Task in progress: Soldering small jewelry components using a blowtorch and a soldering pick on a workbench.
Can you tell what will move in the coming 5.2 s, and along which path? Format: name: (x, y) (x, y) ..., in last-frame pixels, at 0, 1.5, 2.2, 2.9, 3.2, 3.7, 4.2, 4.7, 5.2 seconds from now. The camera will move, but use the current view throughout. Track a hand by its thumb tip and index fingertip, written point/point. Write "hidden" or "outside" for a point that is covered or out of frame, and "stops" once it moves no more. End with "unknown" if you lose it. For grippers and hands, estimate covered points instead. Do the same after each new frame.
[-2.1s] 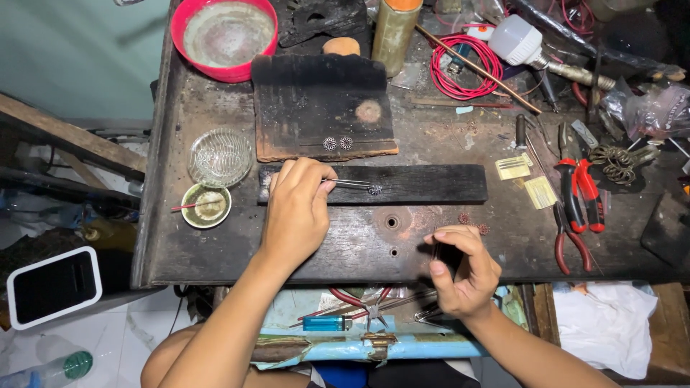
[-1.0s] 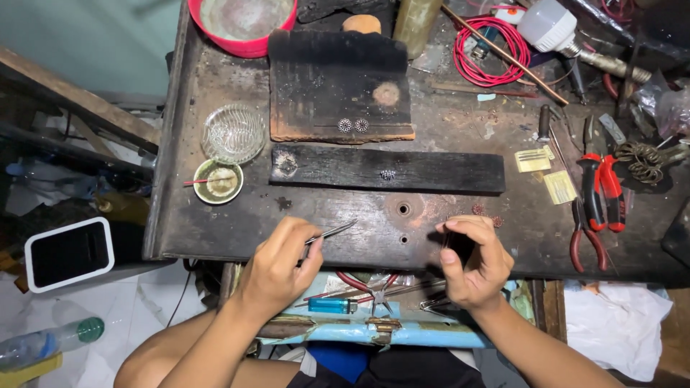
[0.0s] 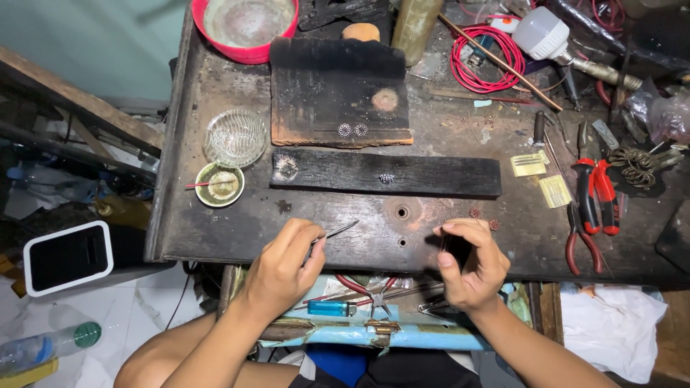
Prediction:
metal tweezers: (330, 235) (316, 278) (342, 267) (345, 268) (346, 265) (347, 264) (338, 263) (303, 216) (297, 232)
left hand: (323, 240)/(327, 234) (319, 285)/(319, 299) (341, 270)/(352, 283) (344, 273)/(353, 290) (345, 268)/(355, 286) (345, 267)/(354, 285) (337, 276)/(346, 285) (313, 220)/(311, 219) (306, 238)/(307, 232)

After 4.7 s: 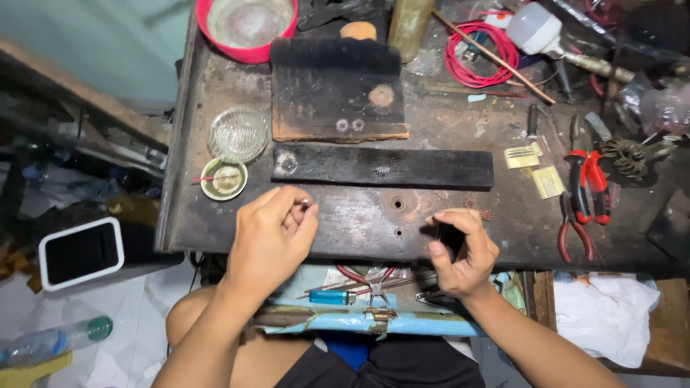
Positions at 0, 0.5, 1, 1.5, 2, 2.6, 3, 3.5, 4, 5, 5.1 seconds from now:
metal tweezers: (302, 206) (296, 221) (302, 232) (310, 235) (311, 235) (309, 233) (330, 179) (345, 177) stops
left hand: (311, 209)/(309, 208) (305, 227)/(306, 221) (311, 232)/(309, 229) (316, 234)/(315, 231) (316, 233)/(316, 231) (317, 230)/(317, 229) (344, 176)/(338, 177) (352, 176)/(349, 175) (350, 175)/(348, 174) (353, 173)/(353, 173) (352, 173)/(354, 173)
right hand: (431, 241)/(434, 220) (430, 245)/(434, 223) (429, 244)/(434, 221) (427, 244)/(432, 221) (426, 243)/(432, 220) (425, 245)/(431, 224) (372, 263)/(377, 225) (341, 245)/(360, 195) stops

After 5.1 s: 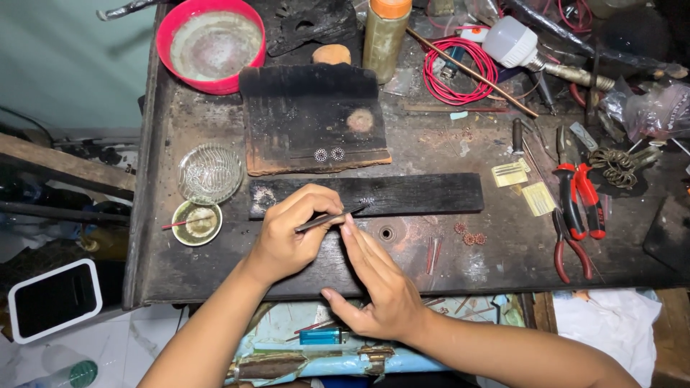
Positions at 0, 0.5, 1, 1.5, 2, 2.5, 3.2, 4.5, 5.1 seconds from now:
metal tweezers: (330, 218) (330, 218) (331, 218) (331, 218) (330, 218) (331, 219) (331, 218) (337, 270) (336, 282)
left hand: (334, 213)/(336, 213) (334, 213)/(336, 213) (334, 213)/(336, 213) (333, 213)/(335, 212) (333, 213)/(335, 212) (332, 213)/(335, 213) (334, 212)/(335, 212) (337, 273)/(334, 276) (327, 270)/(330, 265)
right hand: (324, 289)/(344, 231) (324, 289)/(344, 231) (325, 289)/(344, 231) (324, 289)/(343, 231) (323, 289)/(344, 231) (325, 289)/(344, 231) (325, 289)/(344, 231) (364, 323)/(368, 319) (385, 336)/(382, 333)

